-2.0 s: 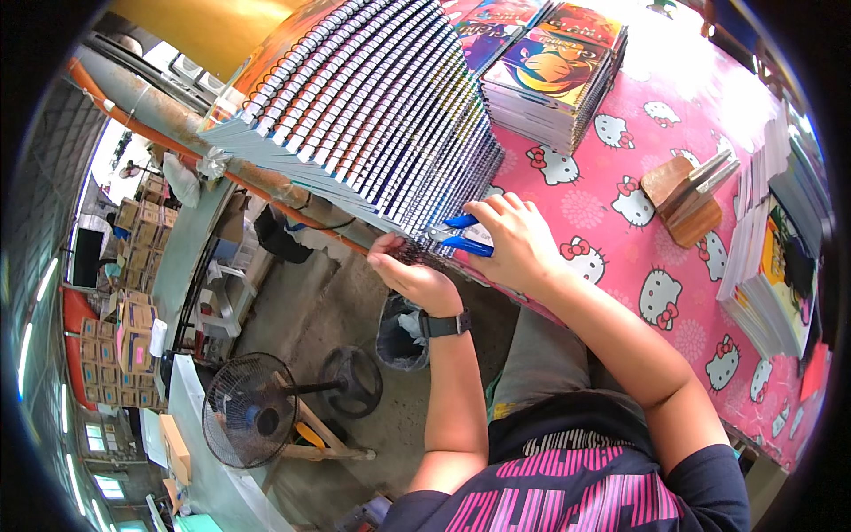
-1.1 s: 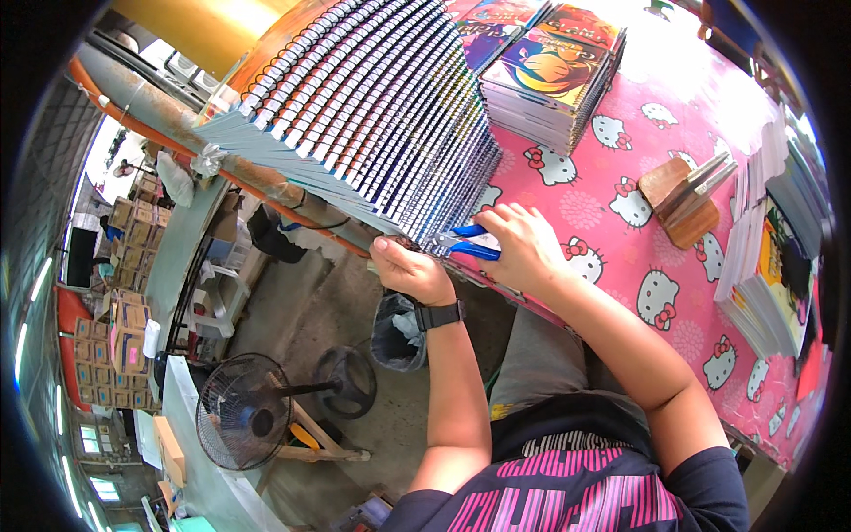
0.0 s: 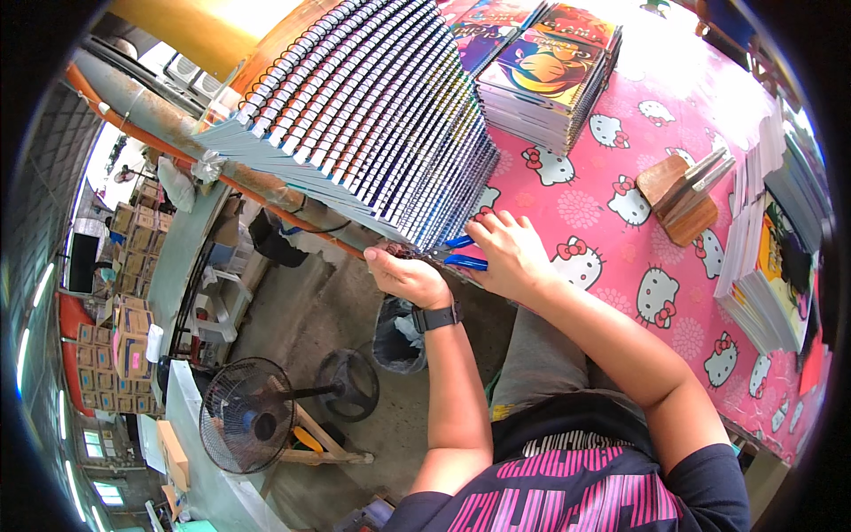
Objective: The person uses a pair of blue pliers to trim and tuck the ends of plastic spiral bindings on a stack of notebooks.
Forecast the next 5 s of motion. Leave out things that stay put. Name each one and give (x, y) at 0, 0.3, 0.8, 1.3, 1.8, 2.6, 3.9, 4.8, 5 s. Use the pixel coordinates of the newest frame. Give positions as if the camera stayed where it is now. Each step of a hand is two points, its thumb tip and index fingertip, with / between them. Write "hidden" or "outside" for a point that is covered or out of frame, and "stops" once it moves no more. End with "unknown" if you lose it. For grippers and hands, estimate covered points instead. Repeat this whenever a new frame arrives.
blue-handled pliers: (452, 254) (475, 243) (518, 228) (490, 243) (462, 250) (469, 252) stops
bunch of black spiral clippings: (396, 250) (389, 256) (347, 319) hidden hidden hidden hidden hidden hidden
left hand: (363, 253)/(398, 255) (350, 259)/(388, 256) (336, 313)/(341, 304) (415, 285)/(405, 267) (429, 262)/(417, 259) (424, 262)/(417, 261) (433, 260)/(430, 263) (444, 260)/(440, 266) (443, 260)/(438, 267)
right hand: (472, 263)/(478, 236) (485, 255)/(490, 235) (505, 243)/(510, 222) (503, 258)/(500, 230) (485, 264)/(480, 228) (485, 269)/(491, 241) (497, 265)/(491, 233) (501, 254)/(489, 225) (502, 259)/(496, 242)

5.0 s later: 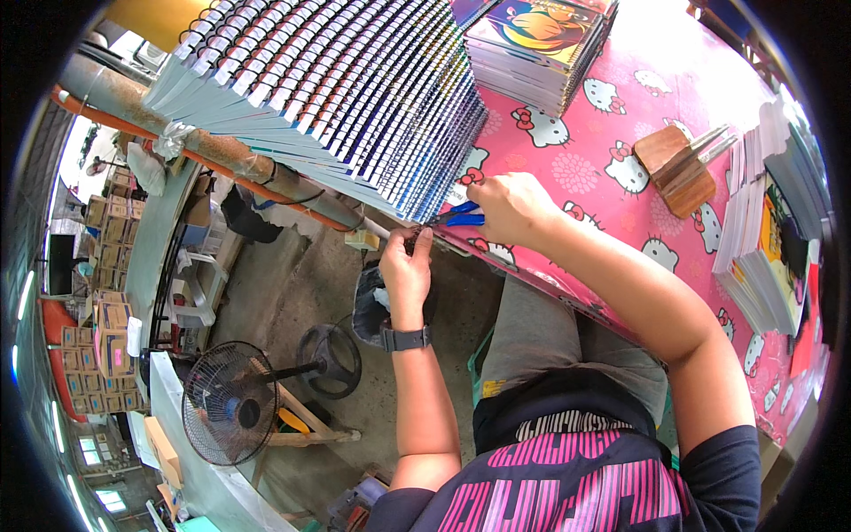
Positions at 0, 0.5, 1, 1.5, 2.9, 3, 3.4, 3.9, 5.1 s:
blue-handled pliers: (460, 215) (458, 216) (502, 205) (548, 152) (494, 95) (494, 109) (553, 136) (575, 136) (389, 151)
tall stack of spiral-bound notebooks: (350, 84) (350, 84) (350, 84) (350, 84) (362, 45) (357, 61) (395, 68) (399, 64) outside
bunch of black spiral clippings: (410, 243) (413, 243) (362, 281) hidden hidden hidden hidden hidden hidden
left hand: (427, 227)/(421, 235) (427, 227)/(431, 242) (369, 271)/(367, 271) (358, 273)/(358, 268) (321, 175)/(347, 141) (317, 176)/(346, 143) (374, 180)/(381, 167) (327, 175)/(353, 148) outside
right hand: (491, 226)/(485, 207) (493, 220)/(480, 194) (511, 217)/(512, 184) (526, 166)/(533, 154) (486, 119)/(484, 88) (486, 132)/(483, 101) (535, 162)/(534, 125) (565, 129)/(562, 122) (433, 197)/(386, 75)

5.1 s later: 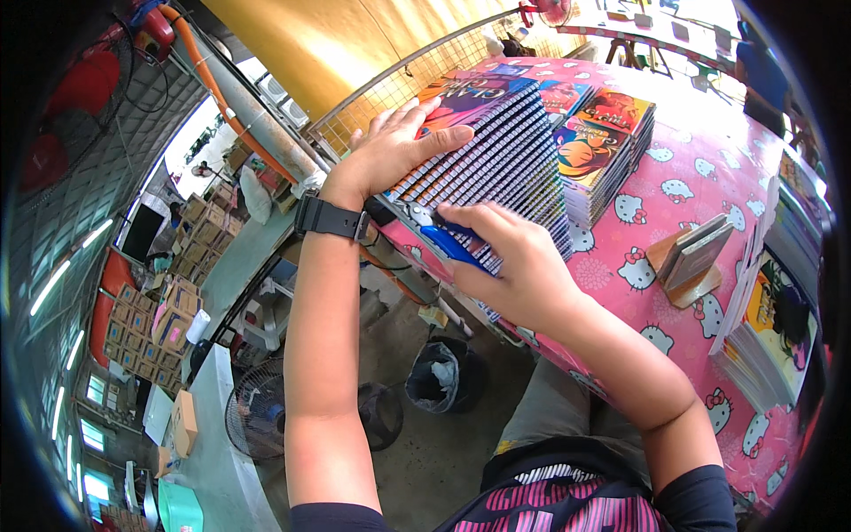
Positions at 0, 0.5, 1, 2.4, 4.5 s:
blue-handled pliers: (445, 239) (461, 238) (455, 237) (454, 250) (475, 269)
left hand: (468, 135)/(423, 100) (392, 100)/(402, 99) (359, 142)/(383, 159) (355, 150)/(381, 163) (350, 151)/(376, 164)
right hand: (458, 259)/(449, 208) (468, 267)/(464, 205) (470, 267)/(459, 209) (469, 268)/(457, 239) (486, 288)/(477, 239)

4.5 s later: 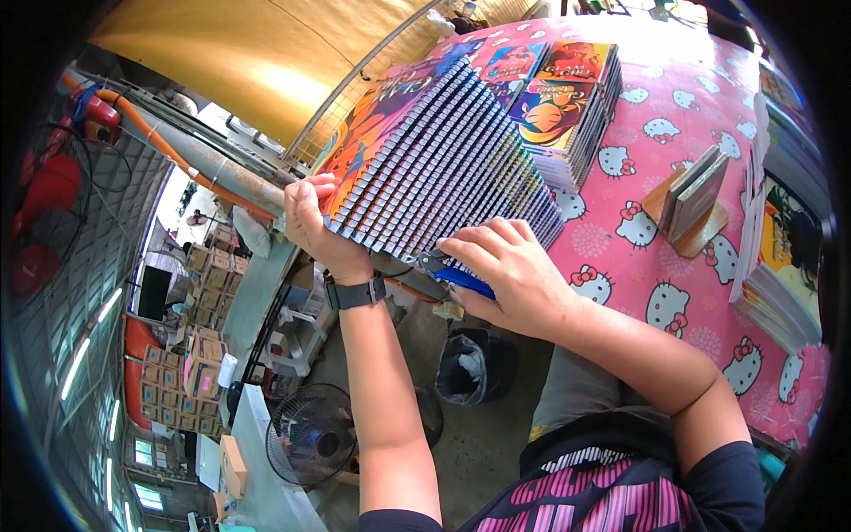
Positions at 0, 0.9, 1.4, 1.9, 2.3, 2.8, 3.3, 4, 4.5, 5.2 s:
blue-handled pliers: (452, 274) (458, 278) (464, 277) (468, 281) (471, 288) (470, 285) (483, 315) (564, 370) (523, 341) (516, 283)
left hand: (298, 187)/(329, 192) (294, 188)/(326, 192) (298, 187)/(327, 192) (294, 188)/(326, 192) (295, 190)/(325, 195) (294, 189)/(325, 194) (296, 189)/(322, 187) (552, 358)/(570, 354) (516, 338)/(538, 316) (349, 281)/(360, 268)
right hand: (470, 290)/(445, 243) (468, 301)/(453, 269) (476, 296)/(457, 252) (474, 294)/(461, 254) (471, 295)/(457, 276) (477, 300)/(462, 258) (482, 299)/(466, 303) (580, 363)/(544, 370) (531, 375)/(532, 316) (526, 306)/(504, 249)

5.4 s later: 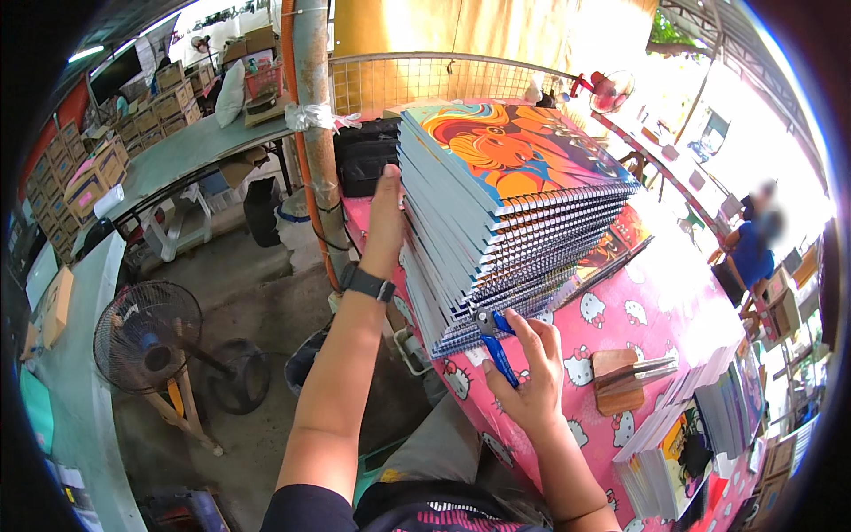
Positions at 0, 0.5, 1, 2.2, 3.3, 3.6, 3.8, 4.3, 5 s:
blue-handled pliers: (496, 342) (484, 356) (489, 351) (469, 357) (475, 360) (468, 364) (472, 361) (470, 361) (461, 365)
tall stack of spiral-bound notebooks: (503, 223) (497, 226) (496, 220) (488, 213) (481, 209) stops
left hand: (384, 166)/(411, 171) (377, 170)/(418, 178) (376, 174)/(412, 175) (386, 187)/(412, 184) (388, 193)/(414, 189) unknown
right hand: (494, 364)/(514, 313) (504, 371)/(473, 357) (483, 375)/(510, 326) (477, 372)/(460, 363) (475, 377)/(496, 335) (476, 383)/(453, 369) (471, 385)/(489, 340) (469, 382)/(476, 351) (469, 378)/(453, 368)

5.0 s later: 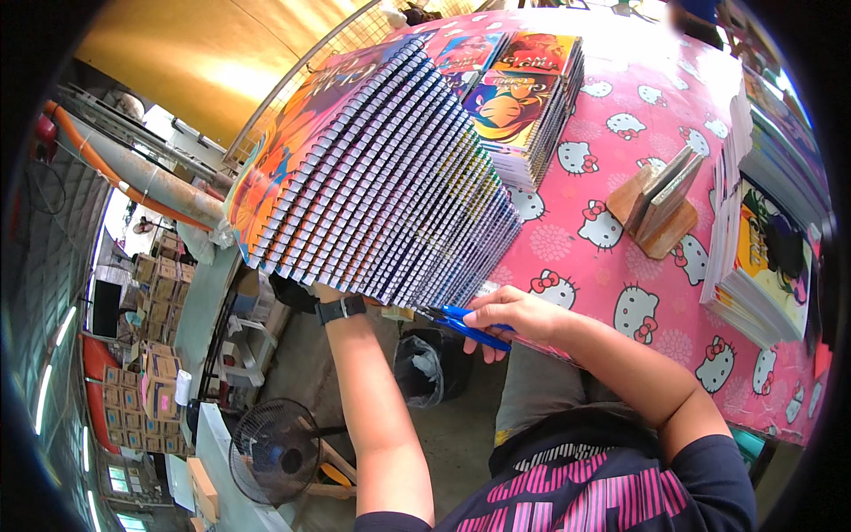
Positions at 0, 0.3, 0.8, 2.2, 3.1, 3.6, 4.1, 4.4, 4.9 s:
left hand: (312, 236)/(327, 207) (321, 233)/(327, 208) (310, 237)/(320, 213) (314, 230)/(334, 208) (346, 234)/(332, 210) unknown
right hand: (470, 330)/(459, 326) (479, 335)/(460, 290) (479, 341)/(463, 298) (483, 344)/(470, 295) (475, 319)/(463, 338) (484, 331)/(475, 297) (484, 343)/(468, 301) (483, 340)/(468, 300) (484, 348)/(475, 305)

